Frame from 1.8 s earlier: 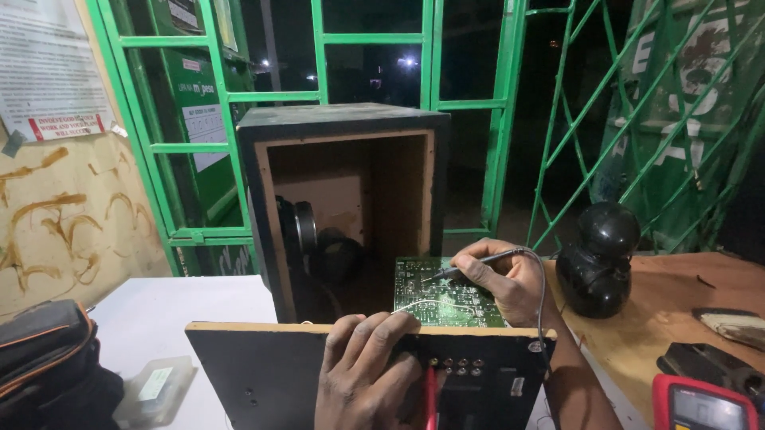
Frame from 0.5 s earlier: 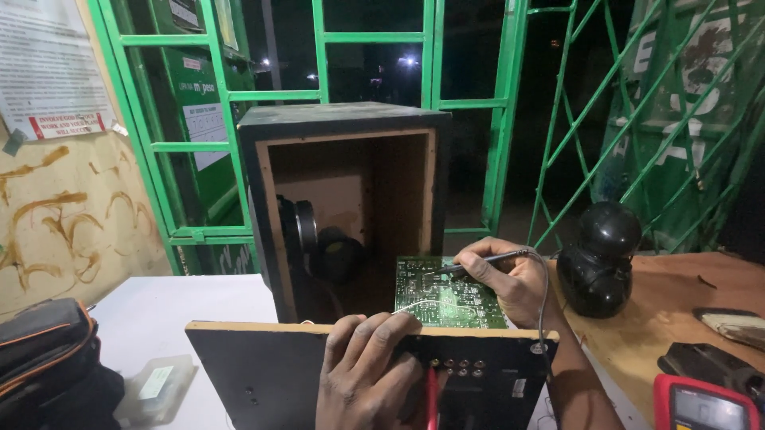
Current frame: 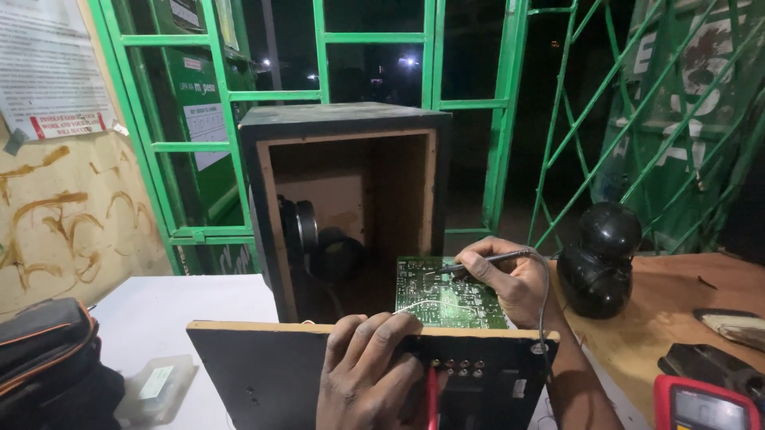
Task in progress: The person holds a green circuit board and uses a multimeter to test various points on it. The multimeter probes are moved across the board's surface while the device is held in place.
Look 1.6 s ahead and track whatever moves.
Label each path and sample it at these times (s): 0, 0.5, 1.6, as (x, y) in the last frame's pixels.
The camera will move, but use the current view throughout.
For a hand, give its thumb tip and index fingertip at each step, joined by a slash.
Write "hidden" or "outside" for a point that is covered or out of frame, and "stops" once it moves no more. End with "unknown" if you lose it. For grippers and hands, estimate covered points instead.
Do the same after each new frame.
left hand: (443, 361)/(419, 375) (442, 362)/(416, 380) (454, 374)/(425, 372)

